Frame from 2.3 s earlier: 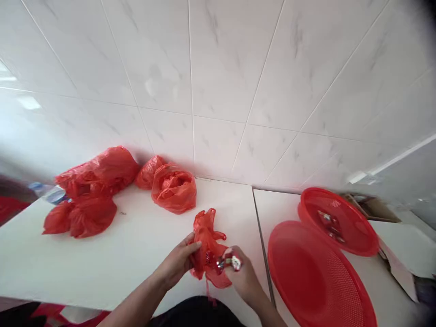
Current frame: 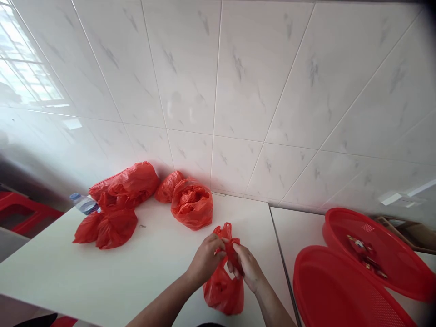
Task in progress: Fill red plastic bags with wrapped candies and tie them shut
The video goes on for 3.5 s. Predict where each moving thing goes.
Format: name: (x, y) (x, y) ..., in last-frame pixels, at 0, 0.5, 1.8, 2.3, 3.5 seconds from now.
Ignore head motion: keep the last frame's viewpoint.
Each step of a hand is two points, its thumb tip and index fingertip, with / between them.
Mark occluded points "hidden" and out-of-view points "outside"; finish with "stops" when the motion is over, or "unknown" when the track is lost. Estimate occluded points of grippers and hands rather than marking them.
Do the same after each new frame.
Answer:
red plastic bag: (224, 287) (230, 255) (227, 264) (230, 259) (137, 224)
left hand: (222, 254)/(225, 257) (225, 244)/(222, 245) (217, 256)/(221, 255) (211, 260)/(216, 262) (133, 217)/(126, 220)
right hand: (234, 243)/(226, 256) (237, 245)/(230, 234) (231, 257)/(229, 252) (247, 250)/(242, 247) (235, 248)/(232, 241)

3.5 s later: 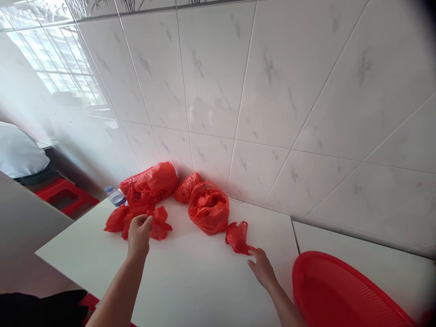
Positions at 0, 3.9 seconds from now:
red plastic bag: (238, 238) (286, 289)
left hand: (155, 215)/(149, 217) (253, 260)/(253, 264)
right hand: (251, 262)/(248, 253) (263, 267)/(261, 265)

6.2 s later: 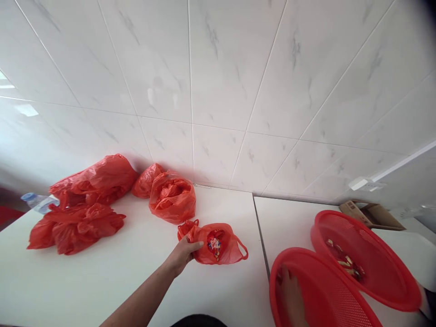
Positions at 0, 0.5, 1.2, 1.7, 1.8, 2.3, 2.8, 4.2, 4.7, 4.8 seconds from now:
red plastic bag: (217, 244) (217, 245) (212, 245) (206, 241) (210, 244) (221, 256) (215, 270) (212, 257) (116, 269) (108, 247)
left hand: (204, 242)/(205, 235) (203, 241)/(204, 234) (200, 240)/(202, 232) (187, 223)/(187, 217) (187, 224)/(187, 219) (209, 242)/(212, 242) (211, 246)/(213, 251) (183, 258)/(181, 263) (117, 222)/(118, 229) (101, 221)/(100, 227)

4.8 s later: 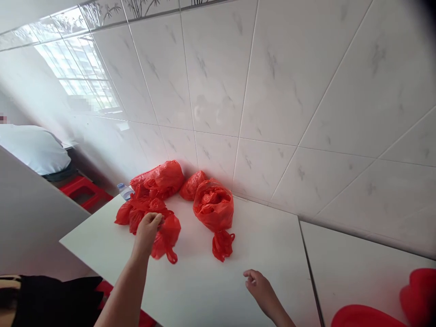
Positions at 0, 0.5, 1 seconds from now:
red plastic bag: (166, 236) (167, 221) (167, 221)
red plastic bag: (222, 245) (221, 248) (249, 268)
left hand: (165, 213)/(162, 217) (215, 251)/(210, 239) (229, 248)/(225, 249)
right hand: (249, 283)/(243, 276) (228, 276)/(223, 255) (255, 297)/(247, 291)

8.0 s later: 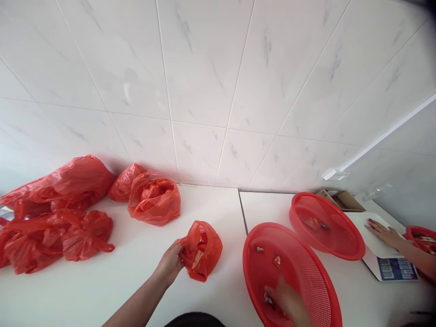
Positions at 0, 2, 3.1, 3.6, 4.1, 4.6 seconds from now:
red plastic bag: (202, 250) (191, 256) (193, 270) (188, 278) (189, 277) (193, 275)
left hand: (187, 247)/(190, 242) (171, 241)/(170, 247) (188, 249)/(192, 244) (187, 253)/(188, 252) (185, 246)/(188, 249) (189, 254)/(190, 259)

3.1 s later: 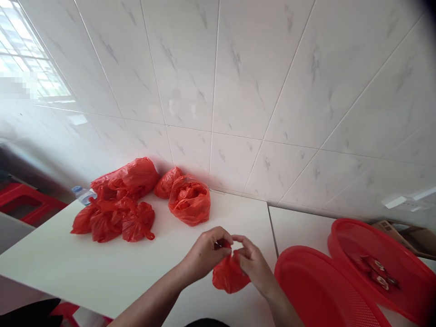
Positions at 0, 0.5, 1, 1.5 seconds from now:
red plastic bag: (230, 272) (222, 280) stops
left hand: (226, 251)/(230, 247) (221, 256)/(223, 255) (217, 249)/(220, 252) (221, 257)/(222, 262)
right hand: (235, 248)/(233, 247) (232, 250)/(227, 255) (239, 247)/(229, 258) (233, 254)/(226, 249)

